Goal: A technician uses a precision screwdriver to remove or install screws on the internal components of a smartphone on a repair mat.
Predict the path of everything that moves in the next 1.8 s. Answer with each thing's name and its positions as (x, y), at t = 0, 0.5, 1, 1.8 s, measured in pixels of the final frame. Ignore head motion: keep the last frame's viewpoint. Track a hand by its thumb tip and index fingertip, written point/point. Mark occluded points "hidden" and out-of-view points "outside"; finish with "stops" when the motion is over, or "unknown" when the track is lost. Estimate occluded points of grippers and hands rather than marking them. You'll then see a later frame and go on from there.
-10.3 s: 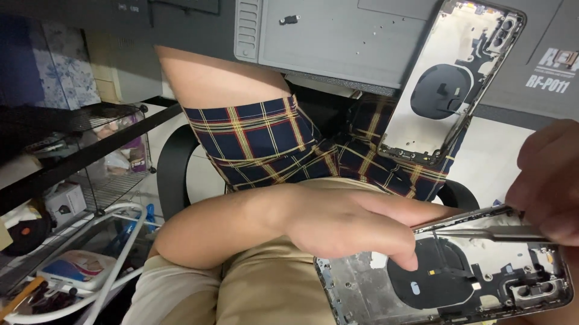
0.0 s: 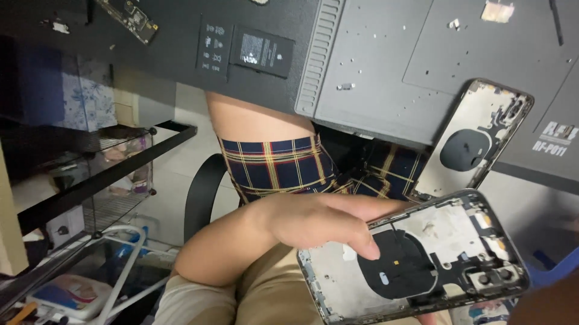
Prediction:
worn phone housing with yellow-dotted coil: (413, 260) (445, 290) (432, 320) (387, 254)
silver phone housing with dark coil: (470, 144) (470, 144) (470, 144) (500, 188)
metal tweezers: hidden (498, 271) (499, 257) (500, 238)
left hand: (378, 249)/(438, 224) (412, 231)/(439, 206) outside/(451, 321) (384, 273)/(396, 220)

